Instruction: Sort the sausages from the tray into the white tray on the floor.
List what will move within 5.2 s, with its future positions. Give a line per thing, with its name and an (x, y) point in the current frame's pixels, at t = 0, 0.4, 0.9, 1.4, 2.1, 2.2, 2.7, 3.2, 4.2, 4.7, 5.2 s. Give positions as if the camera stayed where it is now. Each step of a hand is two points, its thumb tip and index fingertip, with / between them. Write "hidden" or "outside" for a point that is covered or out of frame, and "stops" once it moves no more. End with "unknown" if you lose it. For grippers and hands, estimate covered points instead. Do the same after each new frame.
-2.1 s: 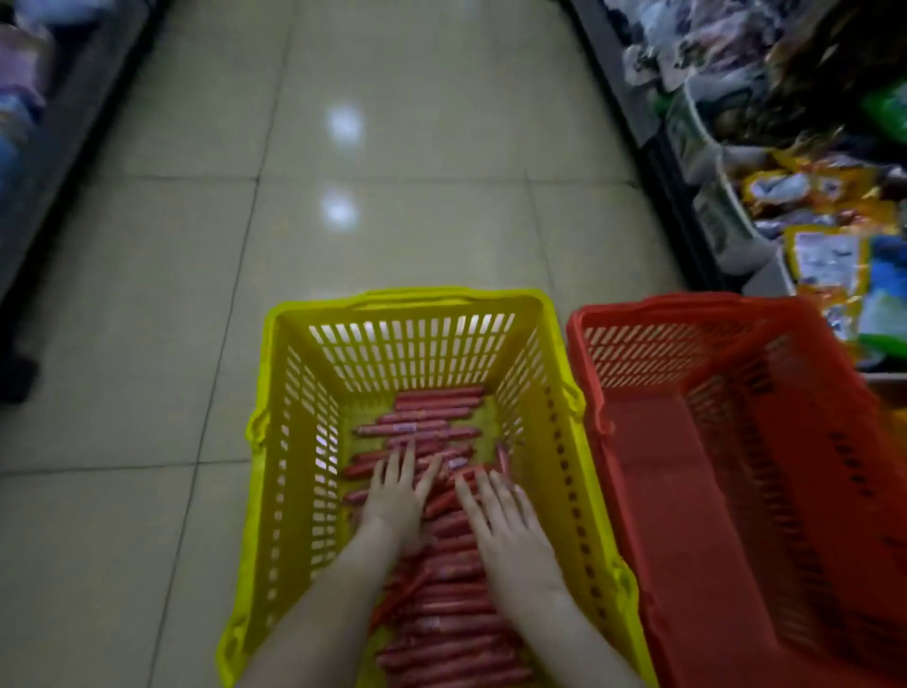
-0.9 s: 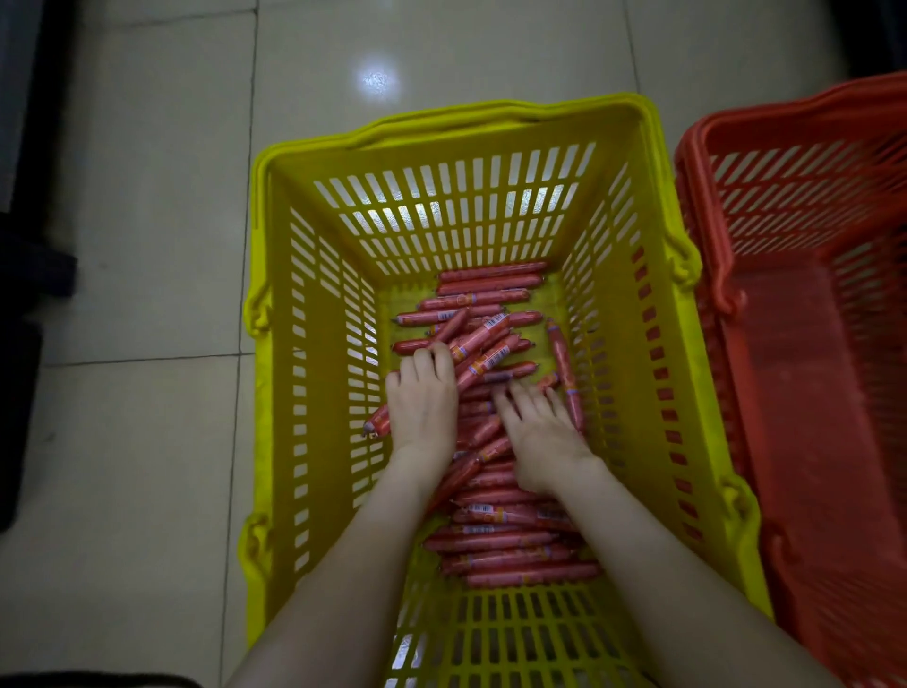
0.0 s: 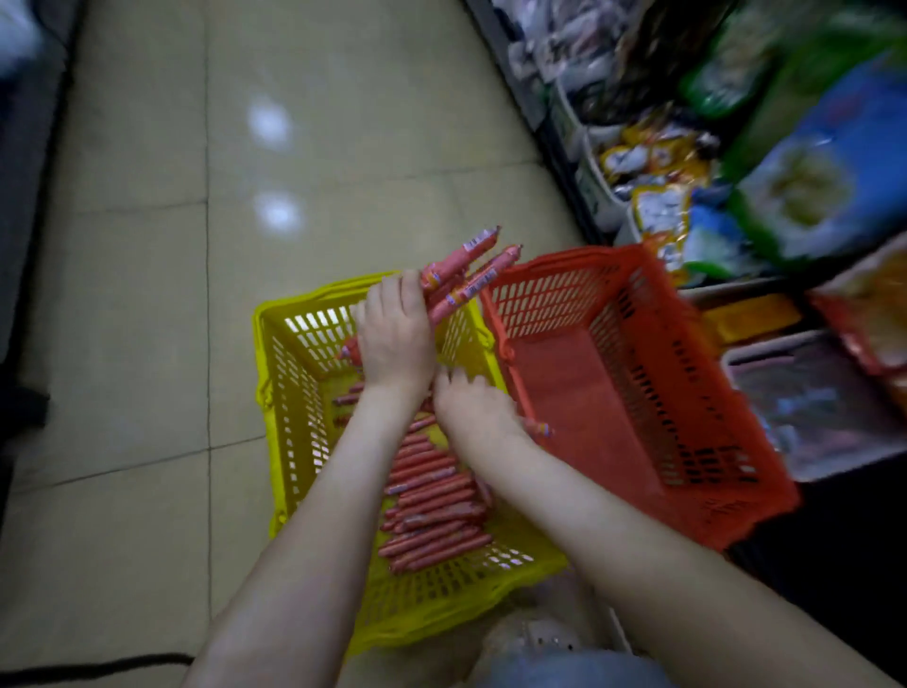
bunch of red sausages: (437, 295) outside hidden outside outside outside outside outside outside outside outside
small bunch of red sausages: (503, 416) outside hidden outside outside outside hidden hidden hidden hidden hidden
left hand: (409, 313)/(402, 275) outside unknown
right hand: (457, 387)/(445, 378) outside unknown

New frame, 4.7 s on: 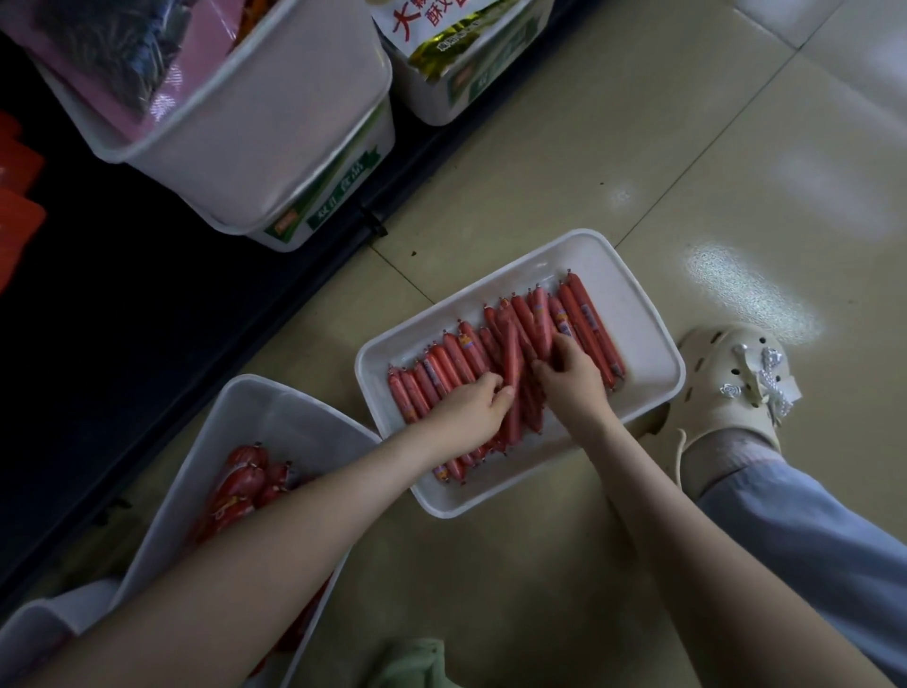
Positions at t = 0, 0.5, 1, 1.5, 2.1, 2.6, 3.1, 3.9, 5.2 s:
left hand: (512, 382)/(504, 388) (515, 384)/(500, 336) (510, 378)/(505, 324) (227, 378)/(235, 300) unknown
right hand: (537, 367)/(528, 346) (541, 370)/(545, 327) (524, 380)/(532, 328) (235, 367)/(239, 300) unknown

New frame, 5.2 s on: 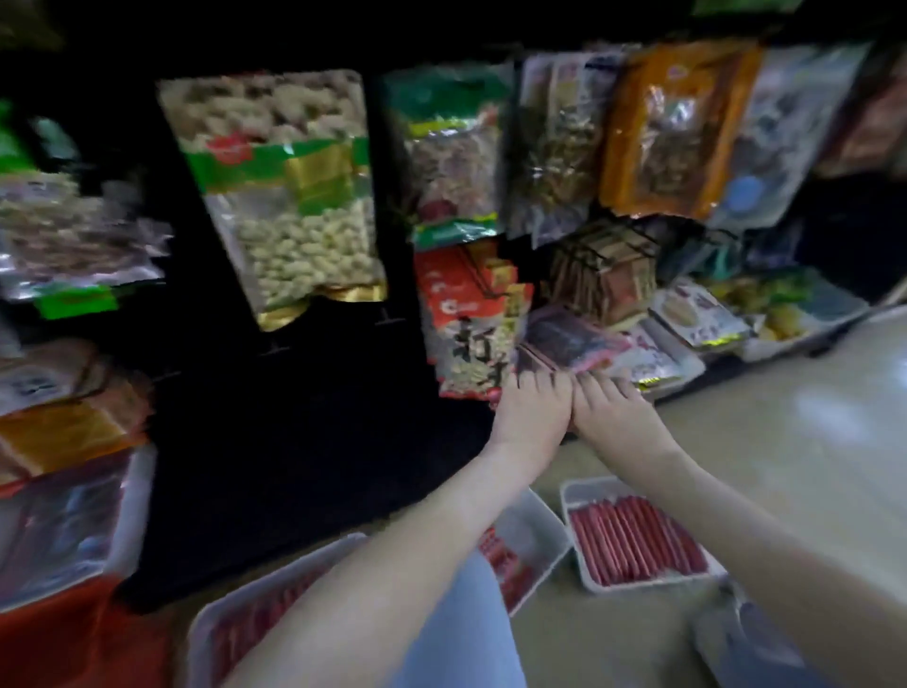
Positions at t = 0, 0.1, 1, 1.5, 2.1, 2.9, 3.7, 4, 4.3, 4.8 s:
bunch of red sausages: (505, 397) (545, 416) (590, 496) (616, 501) (634, 508) (629, 519) (624, 528) hidden hidden hidden
small bunch of red sausages: (577, 480) (616, 438) (631, 539) hidden hidden hidden hidden hidden hidden hidden
left hand: (544, 407)/(541, 416) (584, 425)/(579, 440) (591, 518)/(592, 507) (624, 520)/(626, 509) (650, 522)/(646, 516) (630, 516)/(615, 519) (630, 525)/(616, 500) (637, 545)/(634, 511) (639, 497)/(627, 467) (405, 416)/(395, 399)
right hand: (580, 408)/(575, 379) (626, 428)/(621, 396) (638, 548)/(635, 525) (623, 507)/(615, 504) (651, 509)/(640, 506) (649, 529)/(657, 512) (673, 529)/(676, 492) (660, 545)/(667, 512) (659, 502)/(663, 481) (422, 400)/(417, 380)

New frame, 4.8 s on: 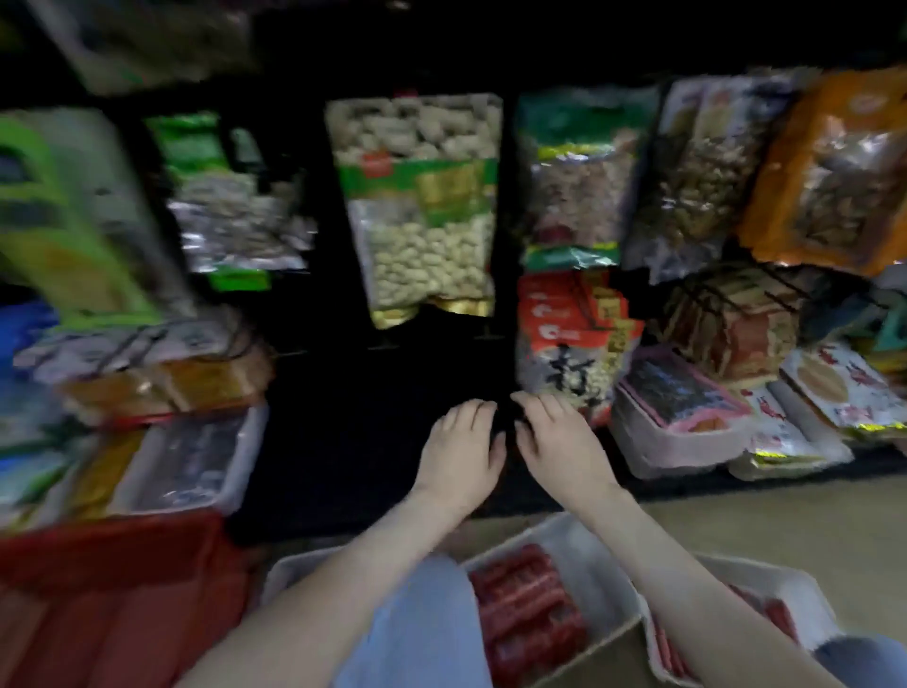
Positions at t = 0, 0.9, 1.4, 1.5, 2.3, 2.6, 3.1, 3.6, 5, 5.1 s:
bunch of red sausages: hidden outside outside outside outside (298, 432) (732, 535) (721, 584) (685, 599) (685, 601)
left hand: (500, 436)/(492, 417) outside outside outside outside (306, 491)/(286, 421) (758, 561)/(738, 482) (736, 598)/(738, 574) (692, 611)/(676, 589) (689, 618)/(664, 573)
right hand: (520, 424)/(517, 403) outside outside outside (39, 625)/outside (346, 481)/(338, 376) (751, 535)/(735, 527) (773, 595)/(765, 590) (702, 625)/(733, 595) (712, 618)/(744, 593)

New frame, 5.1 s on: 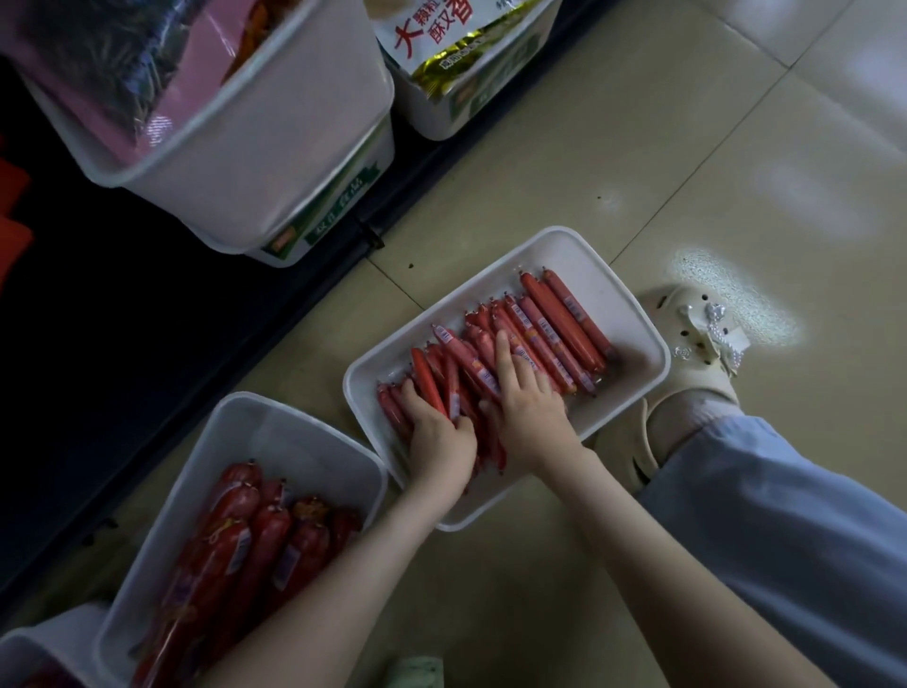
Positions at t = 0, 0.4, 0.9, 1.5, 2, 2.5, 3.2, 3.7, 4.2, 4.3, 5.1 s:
bunch of red sausages: (445, 394) (468, 391) (477, 377) hidden hidden hidden hidden hidden hidden hidden hidden
left hand: (456, 415)/(408, 373) (476, 401)/(441, 369) (491, 395)/(448, 343) (483, 404)/(472, 358) (493, 391)/(475, 340) (376, 402)/(365, 343) unknown
right hand: (482, 394)/(508, 328) (541, 368)/(570, 341) (504, 396)/(498, 378) (491, 386)/(482, 322) (492, 386)/(504, 335) (389, 402)/(388, 334) unknown

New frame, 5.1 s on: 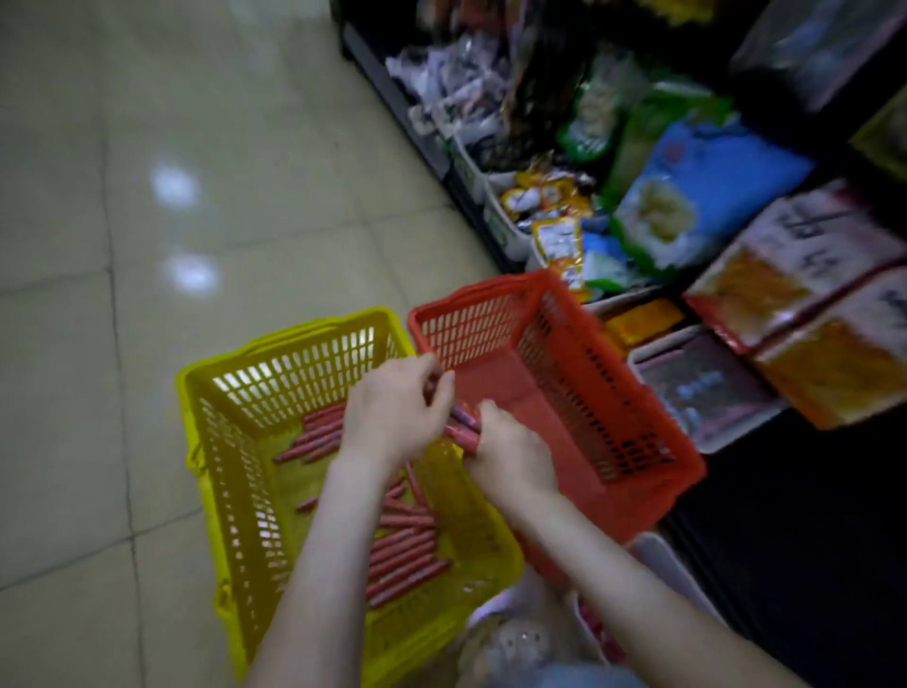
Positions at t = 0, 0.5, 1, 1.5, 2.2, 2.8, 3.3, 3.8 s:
bunch of red sausages: (459, 427) outside hidden outside outside outside hidden hidden
left hand: (454, 372)/(433, 387) outside outside outside outside outside outside outside
right hand: (473, 437)/(475, 417) outside unknown

